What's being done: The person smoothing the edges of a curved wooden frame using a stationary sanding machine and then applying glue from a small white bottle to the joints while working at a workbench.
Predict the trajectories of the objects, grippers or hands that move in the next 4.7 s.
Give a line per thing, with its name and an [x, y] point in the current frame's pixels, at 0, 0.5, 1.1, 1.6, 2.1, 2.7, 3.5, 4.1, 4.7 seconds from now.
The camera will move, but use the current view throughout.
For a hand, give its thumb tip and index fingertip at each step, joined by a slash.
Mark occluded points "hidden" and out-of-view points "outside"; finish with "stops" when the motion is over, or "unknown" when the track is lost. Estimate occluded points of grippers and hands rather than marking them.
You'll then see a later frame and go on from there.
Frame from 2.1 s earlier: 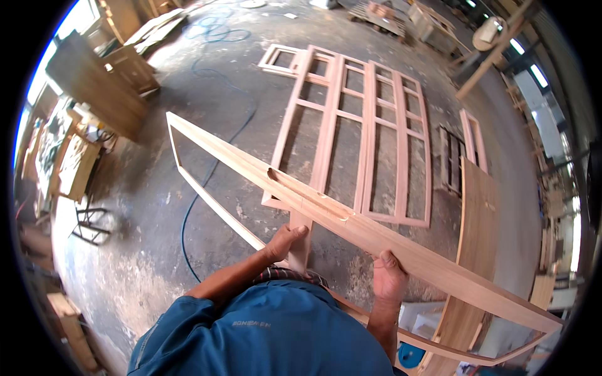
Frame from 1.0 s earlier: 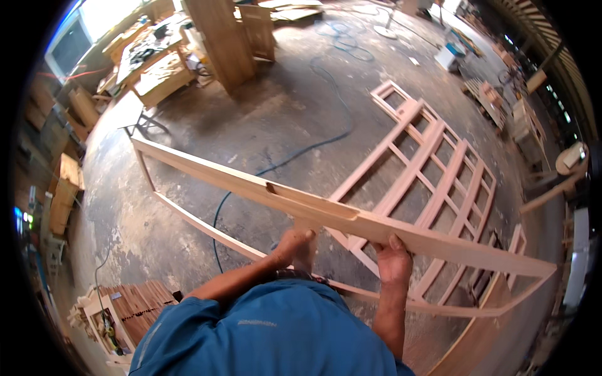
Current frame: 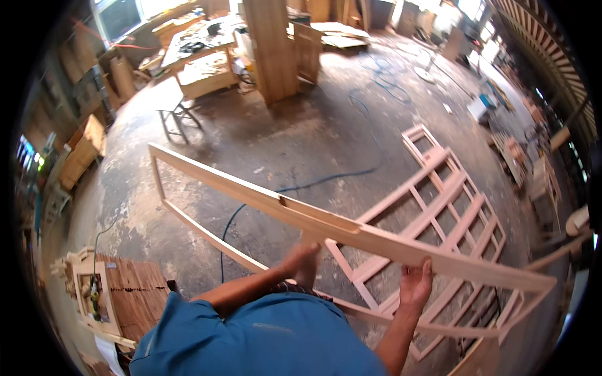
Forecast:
long wooden door frame with recessed handle groove: [315, 225] [316, 234] [325, 241] [331, 240] [332, 239] [333, 240] [334, 240] [331, 202] [400, 196]
left hand: [314, 246]/[317, 250] [314, 251]/[317, 257] [320, 259]/[320, 264] [325, 258]/[325, 263] [327, 256]/[325, 264] [328, 257]/[328, 264] [329, 257]/[328, 265] [322, 223]/[329, 225] [392, 218]/[389, 207]
right hand: [428, 264]/[427, 253] [425, 280]/[422, 273] [424, 299]/[423, 290] [427, 302]/[425, 292] [426, 300]/[425, 292] [426, 302]/[425, 293] [425, 304]/[423, 296] [410, 341]/[400, 341] outside

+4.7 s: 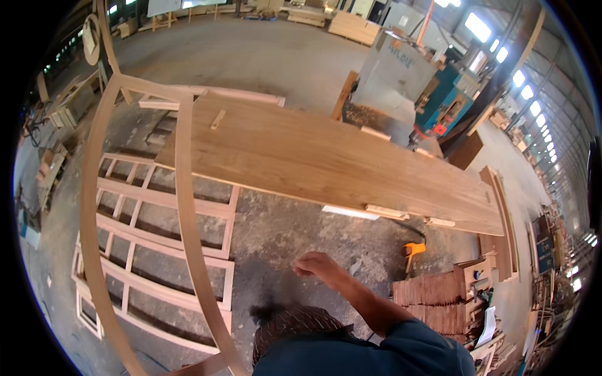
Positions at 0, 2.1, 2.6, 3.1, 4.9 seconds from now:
long wooden door frame with recessed handle groove: [150, 370] outside outside outside hidden
left hand: [169, 371]/[163, 364] outside outside outside unknown

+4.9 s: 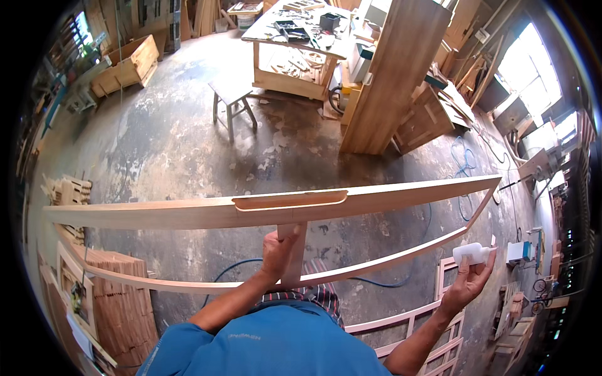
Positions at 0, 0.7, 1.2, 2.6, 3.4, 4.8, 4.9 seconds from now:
long wooden door frame with recessed handle groove: [293, 214] [298, 78] [298, 52] [294, 52] [293, 49] [297, 43] [297, 43]
small white glue bottle: [471, 253] [406, 62] [368, 24] [329, 39] [326, 33] stops
left hand: [300, 229]/[298, 242] [300, 82]/[291, 102] [298, 52]/[295, 66] [294, 46]/[289, 59] [293, 43]/[289, 57] [296, 38]/[292, 50] [296, 38]/[292, 50]
right hand: [469, 261]/[492, 250] [407, 66]/[411, 62] [368, 26]/[373, 24] [329, 41]/[334, 37] [295, 45]/[297, 45] [307, 32]/[305, 30] [307, 32]/[305, 30]

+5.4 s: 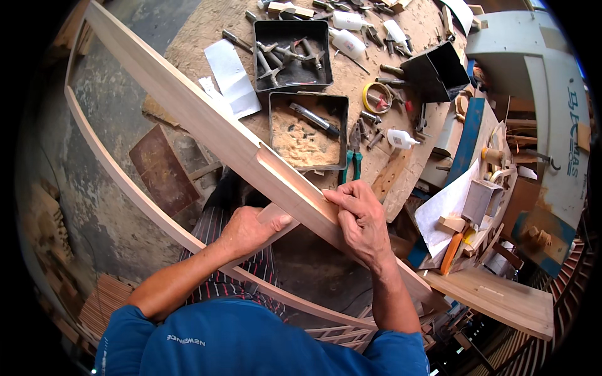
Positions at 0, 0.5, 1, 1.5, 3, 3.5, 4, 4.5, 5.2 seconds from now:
right hand: [347, 210]/[332, 194] [353, 212]/[338, 199] [315, 165]/[319, 160] [312, 156]/[316, 154] [331, 203]/[332, 197] [337, 178]/[338, 171] [297, 142]/[302, 141] [332, 189]/[333, 184] [333, 202]/[332, 194]

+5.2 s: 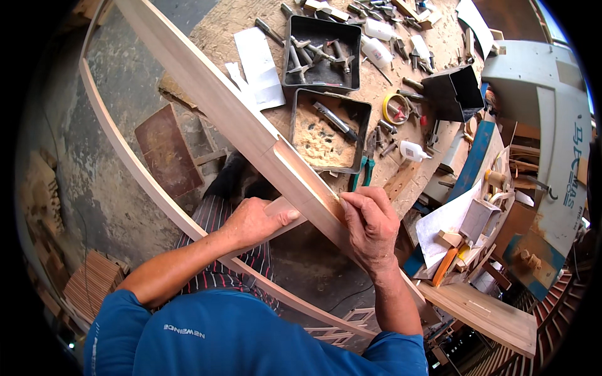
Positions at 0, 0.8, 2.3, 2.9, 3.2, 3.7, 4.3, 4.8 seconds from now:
small white glue bottle: [412, 151] [412, 151] [412, 151] [412, 151] [412, 151] [412, 151] [417, 165] [371, 216]
right hand: [348, 204]/[349, 196] [353, 212]/[339, 193] [358, 210]/[343, 194] [339, 210]/[344, 193] [333, 208]/[337, 196] [395, 170]/[404, 168] [411, 167]/[416, 160] [369, 226]/[369, 214]

